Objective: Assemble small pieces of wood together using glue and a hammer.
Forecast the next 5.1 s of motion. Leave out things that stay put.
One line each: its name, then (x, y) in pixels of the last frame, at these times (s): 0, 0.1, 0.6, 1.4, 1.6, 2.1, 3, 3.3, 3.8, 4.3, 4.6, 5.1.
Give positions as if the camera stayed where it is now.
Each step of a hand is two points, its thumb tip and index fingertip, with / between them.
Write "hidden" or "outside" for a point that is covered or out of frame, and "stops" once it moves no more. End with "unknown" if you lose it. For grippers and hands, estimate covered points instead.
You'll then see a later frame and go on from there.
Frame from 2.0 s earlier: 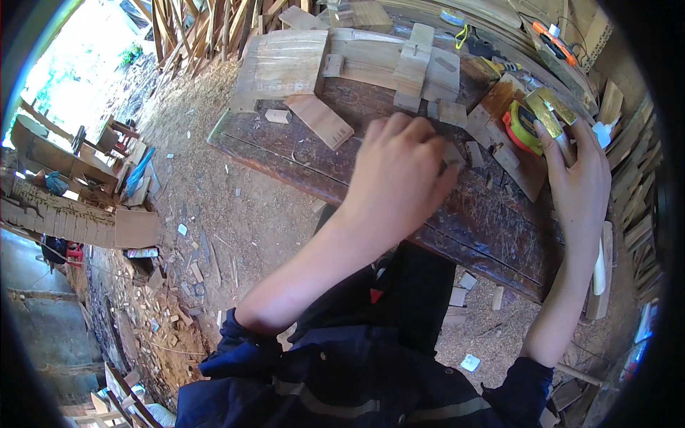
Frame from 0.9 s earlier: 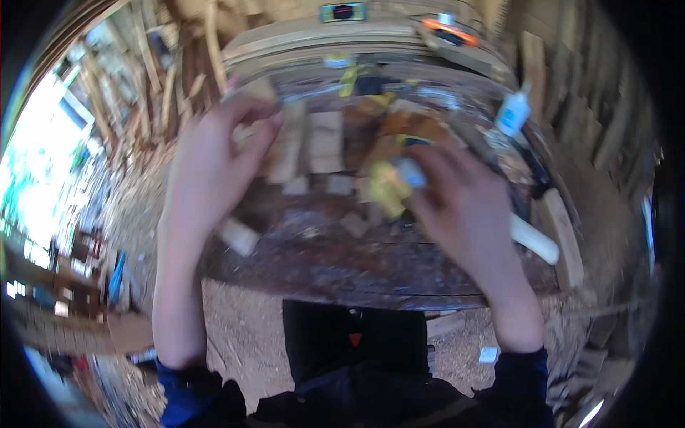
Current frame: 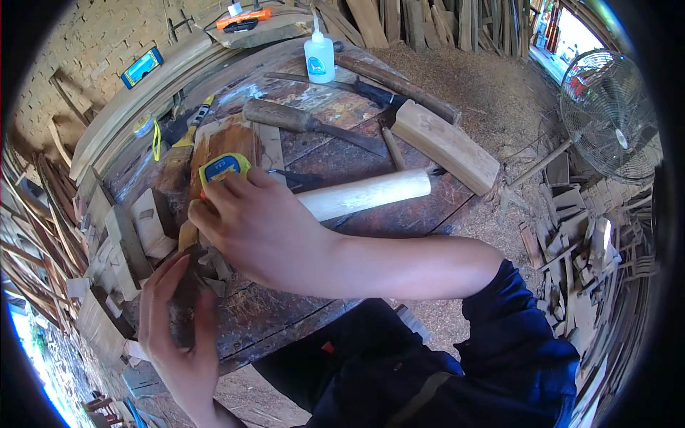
claw hammer with pale wooden handle: (305, 207) (305, 206) (270, 224) (270, 224) (270, 224) (270, 224) (270, 224) (262, 230) (259, 216) (166, 198) (139, 211) (125, 197)
long brown wooden block: (446, 147) (446, 147) (446, 147) (239, 347) (212, 321) (202, 318) (186, 319) (197, 323) stops
pale joined wood assembly with rounded end: (126, 248) (126, 248) (126, 248) (137, 260) (137, 265) (135, 270) (133, 262) (126, 255) (126, 252) (126, 255) (130, 251) (130, 241)
left hand: (199, 298)/(182, 264) (210, 301)/(192, 265) (203, 337)/(184, 313) (142, 291)/(129, 259) (140, 297)/(121, 265) (128, 296)/(115, 266) (137, 289)/(121, 262) (130, 282)/(110, 268) (121, 274)/(100, 267) (133, 267)/(99, 270) (130, 263)/(124, 275) (137, 259)/(131, 278)
right hand: (238, 237)/(221, 214) (241, 234)/(220, 207) (459, 138)/(473, 104) (272, 371)/(232, 332) (225, 346)/(200, 313) (213, 337)/(189, 309) (212, 342)/(184, 323) (282, 237)/(250, 199) (257, 234)/(231, 204) (146, 219)/(148, 181) (111, 231)/(112, 200) (77, 206)/(100, 196)

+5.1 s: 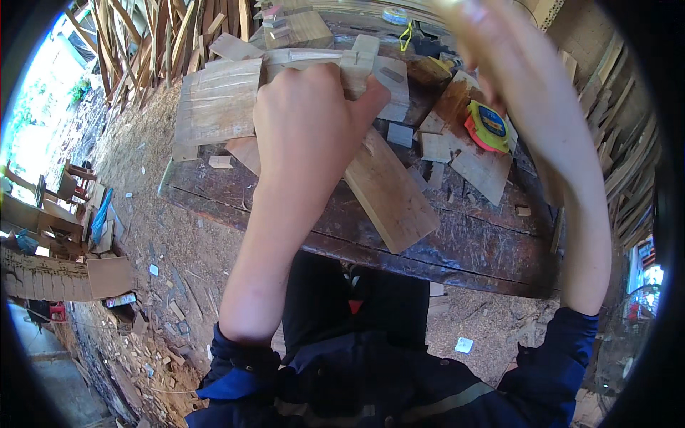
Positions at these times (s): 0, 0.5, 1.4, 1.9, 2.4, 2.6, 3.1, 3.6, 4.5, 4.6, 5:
claw hammer with pale wooden handle: (498, 64) (506, 78) (564, 77) (566, 85) (559, 84) (472, 80) (459, 77) (458, 74) (576, 89) (519, 99) (568, 89)
pale joined wood assembly with rounded end: (358, 68) (358, 67) (359, 66) (362, 66) (360, 66) (364, 69) (356, 73) (365, 72) (377, 65) (369, 68) (369, 66)
left hand: (379, 87)/(335, 91) (378, 88)/(334, 103) (378, 90)/(333, 103) (383, 89)/(336, 102) (378, 90)/(332, 103) (385, 88)/(338, 103) (378, 91)/(330, 104) (383, 91)/(336, 106) (394, 90)/(346, 99) (385, 94)/(337, 105) (384, 90)/(339, 101)
right hand: (469, 12)/(453, 26) (483, 8)/(463, 8) unknown

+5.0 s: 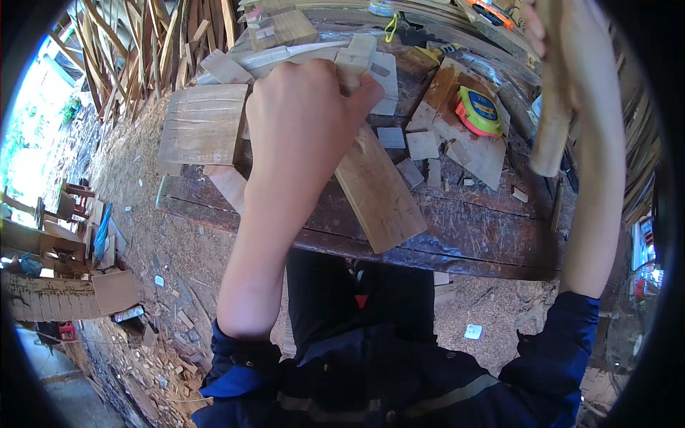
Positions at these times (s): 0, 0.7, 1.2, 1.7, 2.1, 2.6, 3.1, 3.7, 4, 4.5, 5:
claw hammer with pale wooden handle: (555, 70) (457, 68) (454, 68) (471, 54) (548, 56) (555, 52) (558, 60) (524, 69) (552, 152) (547, 182) (549, 194)
pale joined wood assembly with rounded end: (354, 62) (356, 71) (356, 72) (363, 65) (356, 65) (357, 66) (363, 66) (359, 68) (360, 69) (384, 43) (497, 39)
left hand: (372, 85)/(328, 98) (374, 83)/(329, 98) (369, 87)/(328, 98) (374, 87)/(333, 100) (371, 88)/(330, 99) (371, 87)/(328, 100) (379, 86)/(334, 99) (373, 92)/(325, 100) (373, 90)/(322, 93) (373, 60)/(357, 62) (492, 57)/(487, 44)

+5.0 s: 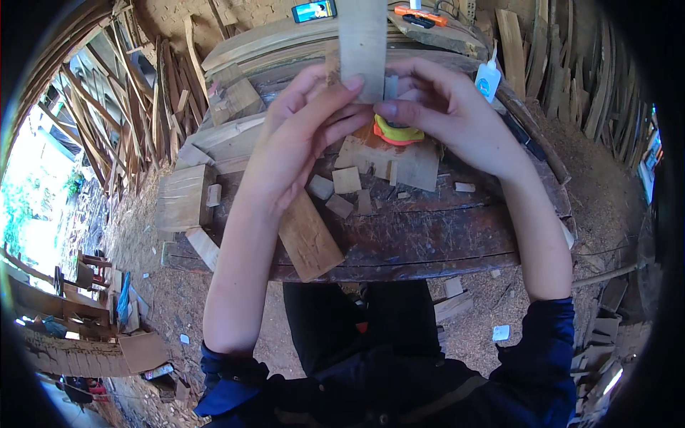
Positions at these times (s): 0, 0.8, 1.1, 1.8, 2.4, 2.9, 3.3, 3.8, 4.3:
pale joined wood assembly with rounded end: (361, 59) (357, 96) (358, 101) (383, 113) (371, 105) (365, 113) (365, 113) (376, 90) (389, 80)
left hand: (352, 80)/(359, 66) (355, 95)/(339, 116) (359, 100)/(336, 123) (370, 110)/(347, 132) (367, 105)/(344, 117) (364, 103)/(343, 124) (367, 102)/(343, 124) (394, 133)/(343, 102) (402, 143)/(351, 98)
right hand: (387, 115)/(378, 88) (370, 156)/(370, 132) (368, 157)/(364, 137) (383, 129)/(372, 115) (373, 162)/(364, 133) (365, 177)/(363, 146) (363, 178)/(363, 144) (384, 143)/(383, 115) (395, 126)/(394, 98)

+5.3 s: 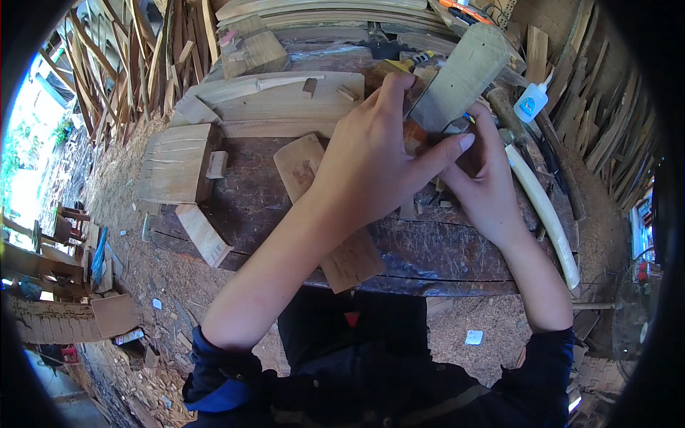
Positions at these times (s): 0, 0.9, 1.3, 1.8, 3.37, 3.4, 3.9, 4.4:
left hand: (467, 150)/(417, 84) (459, 147)/(411, 89) (457, 146)/(411, 92) (458, 148)/(411, 100) (443, 153)/(408, 102) (443, 153)/(408, 102) (448, 152)/(408, 99) (451, 151)/(409, 100)
right hand: (434, 154)/(450, 102) (432, 165)/(446, 104) (434, 167)/(450, 101) (428, 171)/(443, 106) (435, 168)/(446, 101) stops

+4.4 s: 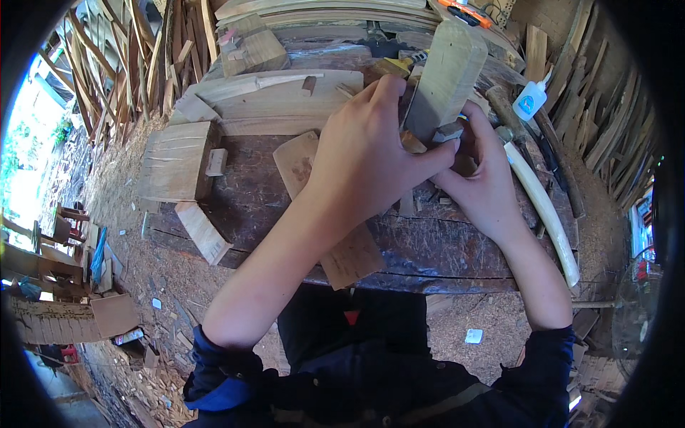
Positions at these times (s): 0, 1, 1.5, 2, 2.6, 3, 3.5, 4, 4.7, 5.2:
pale joined wood assembly with rounded end: (443, 87) (445, 87) (445, 87) (444, 87) (444, 87) (444, 88) (437, 77) (412, 96) (412, 84) (251, 78)
left hand: (450, 149)/(409, 98) (451, 149)/(407, 99) (451, 151)/(407, 100) (451, 149)/(407, 100) (447, 149)/(406, 98) (451, 149)/(407, 100) (454, 137)/(440, 103) (405, 84)/(430, 77) (392, 46)/(402, 47) (257, 29)/(260, 28)
right hand: (432, 165)/(444, 99) (431, 168)/(444, 100) (432, 168)/(443, 99) (431, 167)/(444, 101) (432, 168)/(445, 99) (432, 167)/(445, 99) (435, 155)/(452, 86) (437, 151)/(470, 90) (428, 148)/(485, 92) (423, 159)/(453, 87)

